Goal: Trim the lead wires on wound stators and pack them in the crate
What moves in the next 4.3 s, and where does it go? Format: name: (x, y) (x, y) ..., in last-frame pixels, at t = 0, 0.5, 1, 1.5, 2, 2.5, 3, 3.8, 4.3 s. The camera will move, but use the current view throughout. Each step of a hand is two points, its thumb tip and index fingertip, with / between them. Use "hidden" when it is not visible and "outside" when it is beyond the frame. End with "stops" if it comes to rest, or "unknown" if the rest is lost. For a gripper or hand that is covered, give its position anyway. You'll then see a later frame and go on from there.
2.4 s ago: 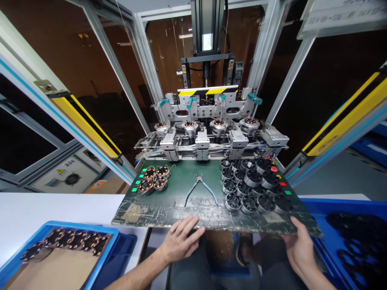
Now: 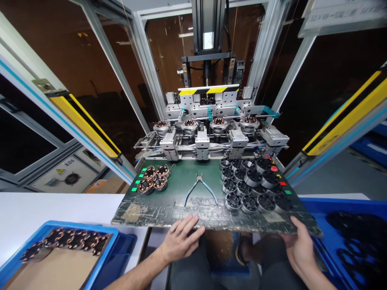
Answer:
blue-handled wire cutters: (200, 181) (200, 181) (200, 181) (200, 181) (200, 181) (200, 181) (200, 181) (200, 184) (231, 213)
left hand: (197, 237)/(203, 228) (197, 237)/(203, 228) (197, 237)/(203, 229) (198, 237)/(203, 229) (197, 237)/(203, 228) (197, 237)/(203, 229) (180, 211)/(181, 201) (191, 191)/(186, 193) (218, 227)/(210, 238)
right hand: (290, 216)/(288, 212) (289, 215)/(287, 212) (290, 216)/(287, 213) (290, 216)/(287, 213) (290, 216)/(287, 212) (290, 216)/(288, 211) (290, 216)/(287, 212) (292, 216)/(288, 211) (272, 279)/(277, 237)

